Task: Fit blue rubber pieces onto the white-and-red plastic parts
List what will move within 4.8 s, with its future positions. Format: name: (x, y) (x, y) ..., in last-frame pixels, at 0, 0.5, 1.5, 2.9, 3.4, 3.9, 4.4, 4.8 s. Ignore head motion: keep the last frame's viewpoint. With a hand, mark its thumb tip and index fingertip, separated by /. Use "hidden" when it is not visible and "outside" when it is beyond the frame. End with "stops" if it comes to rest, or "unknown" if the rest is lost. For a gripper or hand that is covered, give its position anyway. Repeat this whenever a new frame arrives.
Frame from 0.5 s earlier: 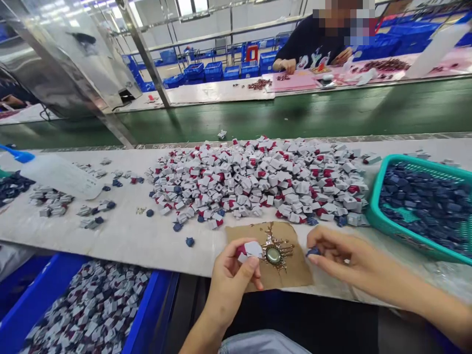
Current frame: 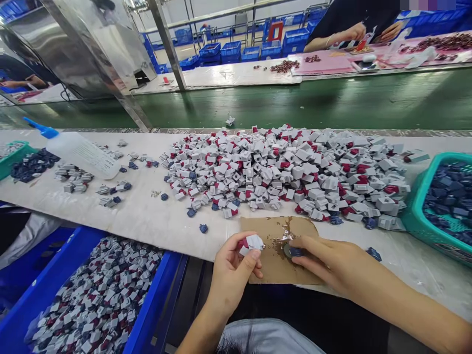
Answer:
blue rubber piece: (295, 252) (290, 249) (274, 257) hidden hidden hidden hidden hidden
white-and-red plastic part: (230, 121) (230, 121) (230, 121) (230, 121) (163, 80) (215, 190) (251, 243) (256, 246)
blue rubber piece: hidden hidden hidden hidden hidden (425, 227) (320, 257) (298, 248)
left hand: (260, 246)/(256, 235) (262, 256)/(258, 239) (271, 256)/(263, 251) (169, 127)/(167, 122) (174, 109)/(170, 107) (219, 185)/(216, 189) (263, 246)/(258, 235) (260, 248)/(261, 232)
right hand: (295, 256)/(288, 251) (288, 252)/(287, 252) (285, 204)/(274, 220) unknown

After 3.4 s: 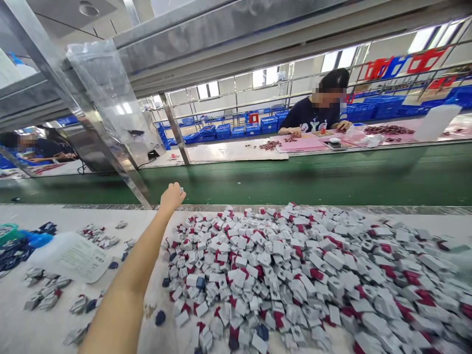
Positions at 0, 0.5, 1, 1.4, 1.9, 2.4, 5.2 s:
white-and-red plastic part: (181, 190) (243, 353) outside outside outside outside hidden
left hand: (184, 192)/(180, 190) (251, 343)/(242, 335) outside outside outside outside outside

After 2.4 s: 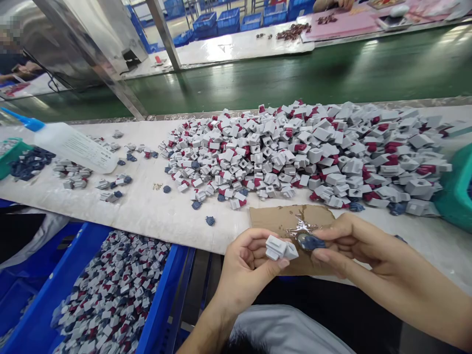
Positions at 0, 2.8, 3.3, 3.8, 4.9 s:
white-and-red plastic part: hidden (261, 233) (272, 246) (277, 250) (271, 237)
left hand: (291, 260)/(278, 240) (275, 222)/(271, 221) (278, 236)/(275, 234) (274, 243)/(269, 238) (278, 237)/(261, 215)

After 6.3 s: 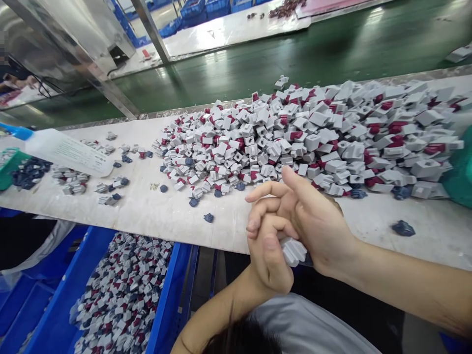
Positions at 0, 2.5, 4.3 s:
white-and-red plastic part: (282, 82) (196, 68) (283, 239)
blue rubber piece: hidden (412, 196) (298, 236)
left hand: (273, 235)/(296, 239) (209, 59)/(205, 65) (294, 251)/(277, 236)
right hand: (272, 167)/(249, 205) (405, 194)/(394, 198) (299, 241)/(311, 257)

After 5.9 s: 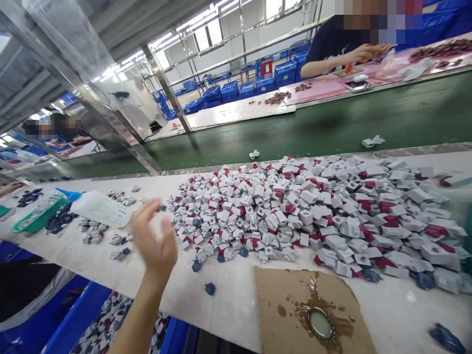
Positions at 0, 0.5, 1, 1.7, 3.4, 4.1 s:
white-and-red plastic part: (254, 154) (239, 187) (216, 234) (246, 335) outside outside
blue rubber piece: hidden hidden (341, 320) hidden hidden outside
left hand: (173, 214)/(164, 195) (256, 152)/(251, 151) (230, 225)/(225, 228) (257, 337)/(262, 325) outside/(284, 340) outside/(292, 344)

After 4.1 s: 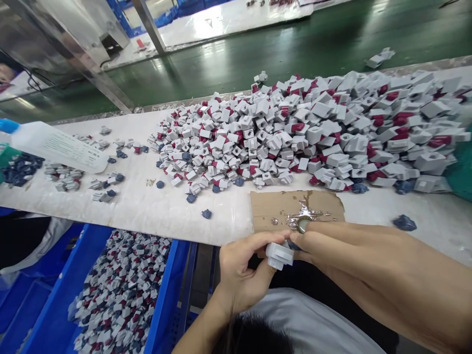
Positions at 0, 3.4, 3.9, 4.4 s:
white-and-red plastic part: (260, 77) (215, 199) (214, 203) (222, 207)
left hand: (277, 252)/(286, 238) (221, 203)/(209, 196) (222, 207)/(216, 199) (233, 212)/(224, 202)
right hand: (309, 251)/(287, 262) outside unknown

